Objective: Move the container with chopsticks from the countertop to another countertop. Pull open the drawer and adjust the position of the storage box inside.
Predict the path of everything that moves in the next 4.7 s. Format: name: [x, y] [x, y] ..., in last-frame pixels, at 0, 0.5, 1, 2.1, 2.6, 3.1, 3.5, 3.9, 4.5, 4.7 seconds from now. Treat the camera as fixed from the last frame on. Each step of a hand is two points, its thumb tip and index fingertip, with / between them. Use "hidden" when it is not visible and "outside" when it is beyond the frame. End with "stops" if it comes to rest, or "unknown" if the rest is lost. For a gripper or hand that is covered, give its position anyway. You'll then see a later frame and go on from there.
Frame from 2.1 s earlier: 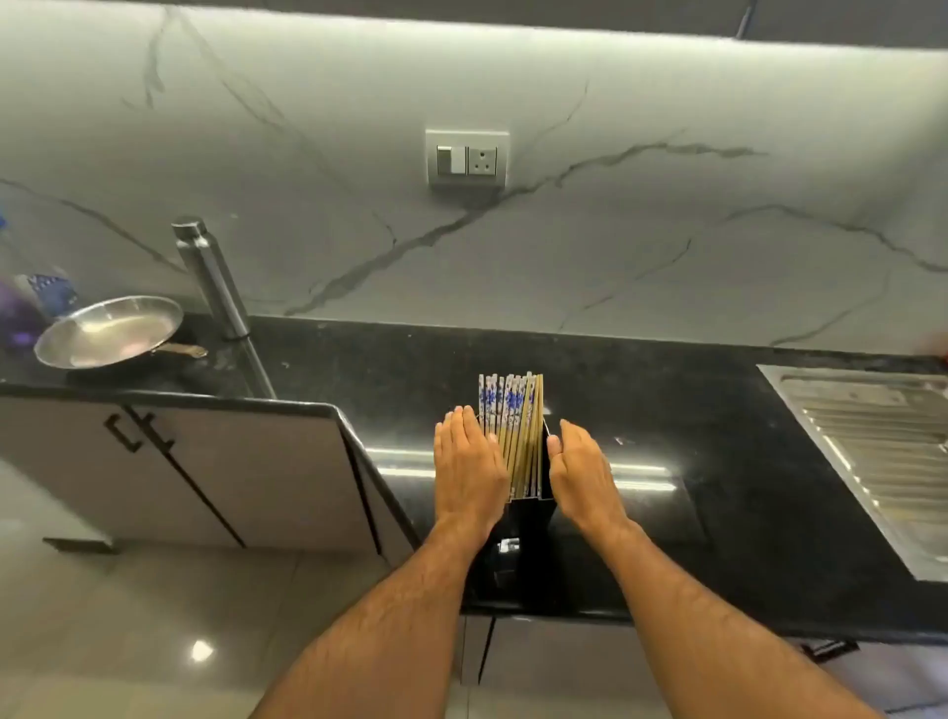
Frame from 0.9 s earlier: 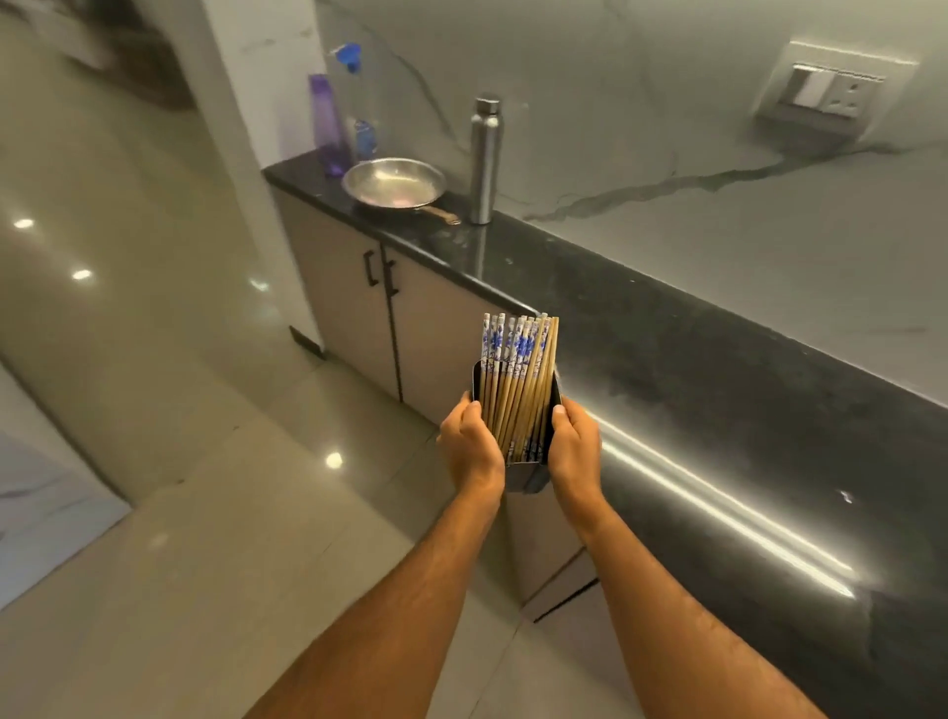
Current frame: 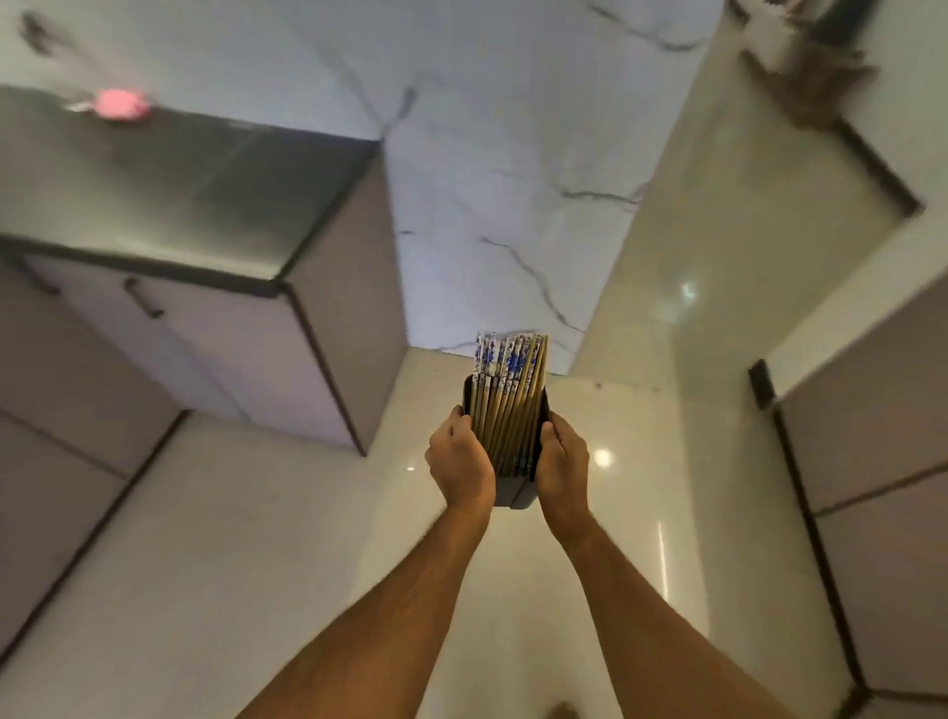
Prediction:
black rectangular chopstick holder: [508, 457] [84, 537] outside outside outside outside outside outside stops
bunch of blue-patterned wooden chopsticks: [507, 400] [32, 482] outside outside outside outside outside outside stops
left hand: [446, 423]/[475, 427] outside outside unknown
right hand: [536, 426]/[511, 418] [86, 471]/[55, 490] outside outside unknown

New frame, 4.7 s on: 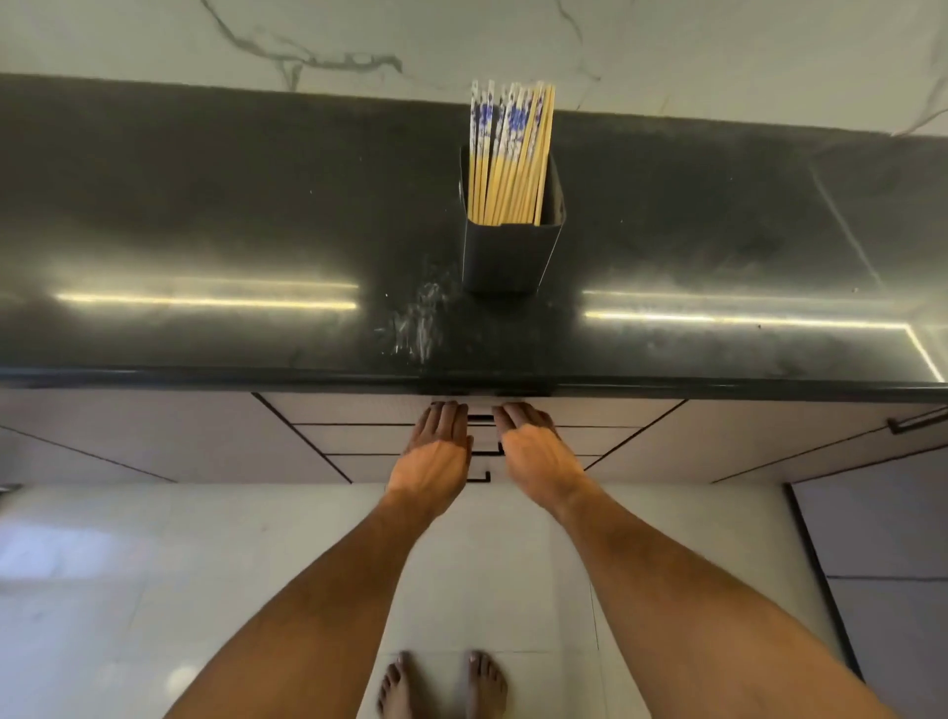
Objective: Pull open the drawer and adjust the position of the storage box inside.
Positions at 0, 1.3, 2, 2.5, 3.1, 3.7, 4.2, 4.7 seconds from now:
kitchen drawer with black handle: [480, 412] [473, 471] [475, 540] [478, 587] [481, 603] [517, 424] stops
white slotted plastic storage box: hidden outside outside outside outside outside [496, 709] [481, 672]
left hand: [468, 440]/[461, 402] [468, 617]/[481, 557] outside/[485, 712] outside outside outside [382, 609]/[375, 599] [377, 633]/[385, 623]
right hand: [506, 453]/[495, 405] [473, 598]/[480, 565] outside/[484, 715] outside outside outside [581, 649]/[588, 628] [574, 639]/[582, 609]

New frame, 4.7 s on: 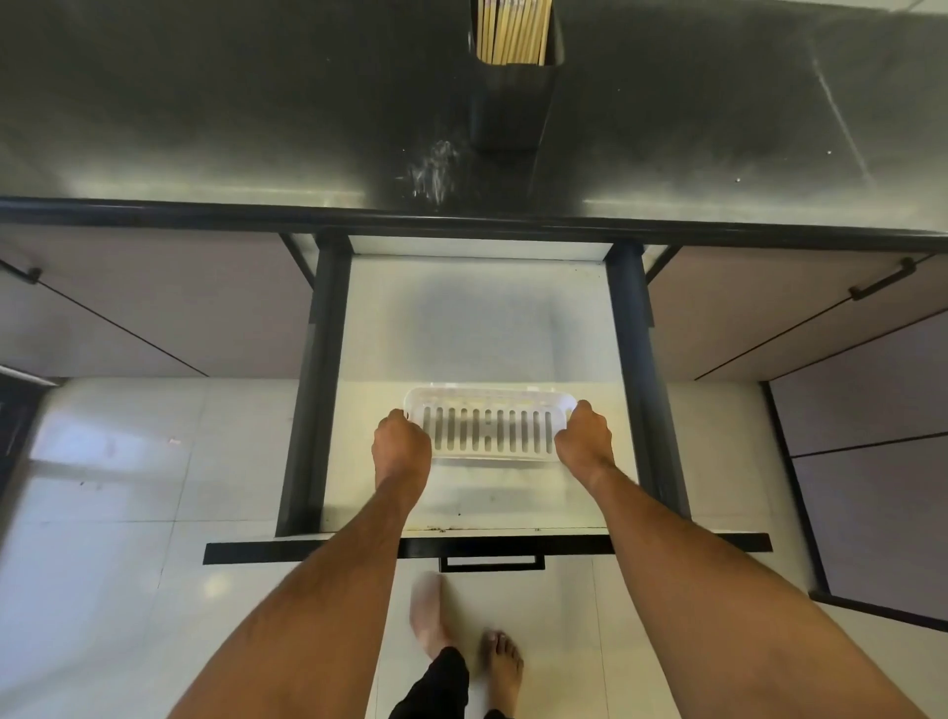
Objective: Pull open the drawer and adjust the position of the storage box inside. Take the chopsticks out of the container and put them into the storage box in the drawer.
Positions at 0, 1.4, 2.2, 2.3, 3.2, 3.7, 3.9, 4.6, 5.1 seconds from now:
bunch of blue-patterned wooden chopsticks: hidden hidden hidden hidden [495, 14] outside outside outside outside
left hand: [402, 429]/[408, 425] [477, 41]/[463, 25] outside outside outside outside outside outside outside
right hand: [563, 435]/[570, 417] [584, 53]/[593, 41] outside outside outside outside outside outside outside

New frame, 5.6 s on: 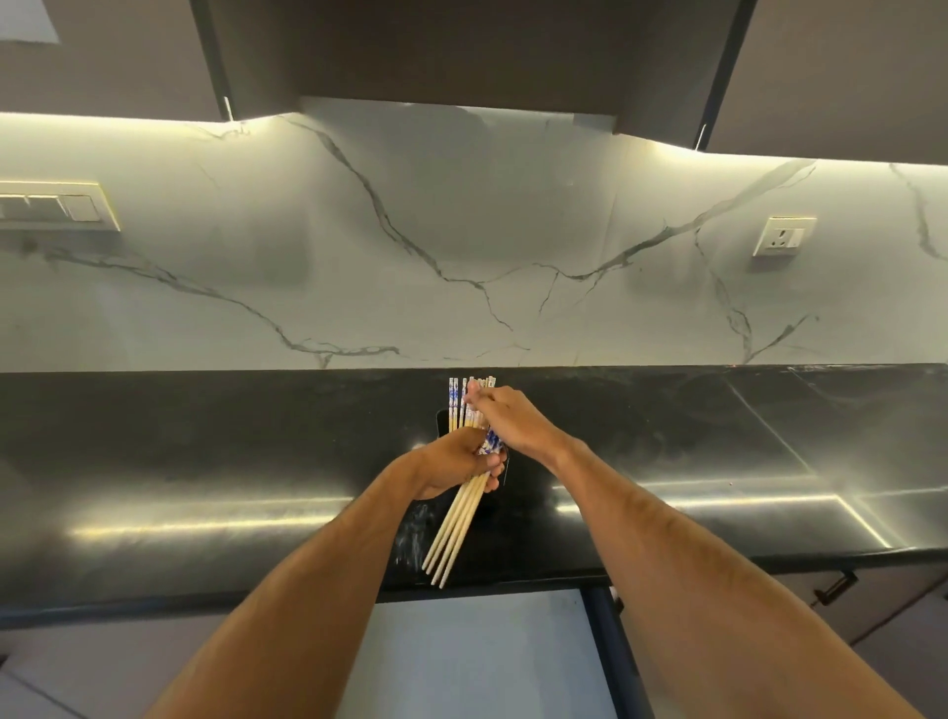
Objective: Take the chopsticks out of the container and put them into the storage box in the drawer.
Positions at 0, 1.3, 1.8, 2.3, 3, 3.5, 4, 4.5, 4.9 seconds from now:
bunch of blue-patterned wooden chopsticks: [465, 507] [495, 531] [479, 668] outside outside outside outside outside outside
left hand: [494, 461]/[502, 461] [488, 536]/[487, 536] [465, 676]/[464, 668] outside outside outside outside outside [453, 646]/[446, 636]
right hand: [465, 391]/[466, 414] [510, 535]/[507, 536] [507, 677]/[498, 660] outside outside outside outside outside [487, 662]/[497, 639]

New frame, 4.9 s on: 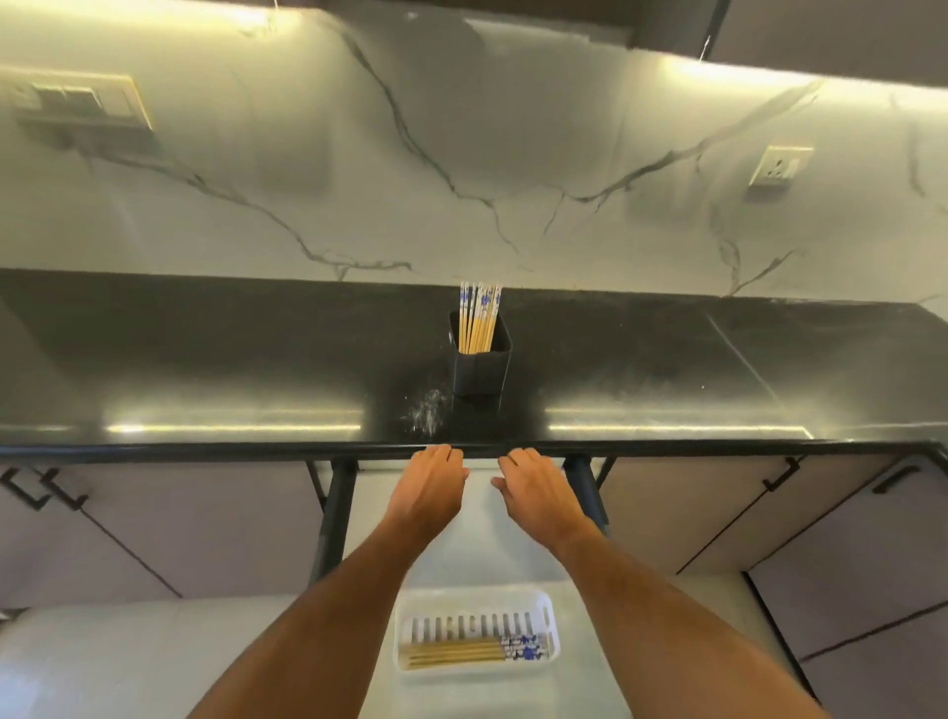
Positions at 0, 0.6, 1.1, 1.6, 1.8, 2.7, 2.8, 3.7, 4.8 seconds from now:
bunch of blue-patterned wooden chopsticks: hidden hidden [477, 314] [477, 314] [475, 314] [487, 277] [492, 268] [466, 352] [488, 530]
left hand: [466, 463]/[459, 460] [480, 318]/[472, 312] [461, 288]/[463, 293] [467, 294]/[468, 290] [467, 294]/[467, 289] [489, 278]/[493, 276] [493, 274]/[498, 277] [466, 355]/[464, 359] [468, 532]/[470, 529]
right hand: [492, 473]/[499, 463] [491, 314]/[495, 309] [478, 295]/[479, 297] [474, 293]/[475, 294] [473, 298]/[476, 295] [488, 254]/[491, 248] [495, 244]/[498, 236] [497, 295]/[489, 323] [512, 535]/[503, 528]

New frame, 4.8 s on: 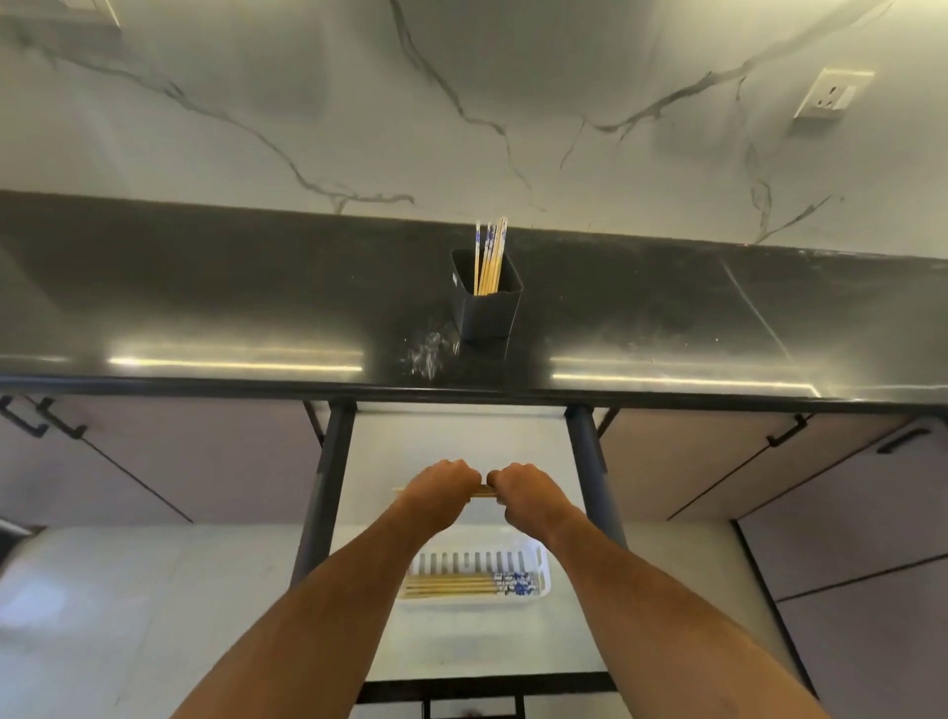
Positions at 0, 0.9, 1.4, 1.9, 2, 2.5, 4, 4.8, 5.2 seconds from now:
bunch of blue-patterned wooden chopsticks: [483, 491] [472, 569] [469, 574] [470, 576] [471, 579] [471, 579] hidden hidden hidden
left hand: [462, 493]/[465, 489] [438, 576]/[446, 570] [438, 584]/[445, 567] [443, 583]/[449, 563] [445, 583]/[449, 561] [462, 509]/[452, 491] [489, 242]/[485, 239] [489, 248]/[487, 234] [483, 240]/[486, 228]
right hand: [507, 497]/[499, 490] [494, 574]/[488, 562] [492, 573]/[485, 563] [496, 571]/[488, 560] [495, 572]/[489, 559] [486, 513]/[493, 489] [497, 250]/[514, 237] [497, 251]/[501, 244] [483, 247]/[488, 234]

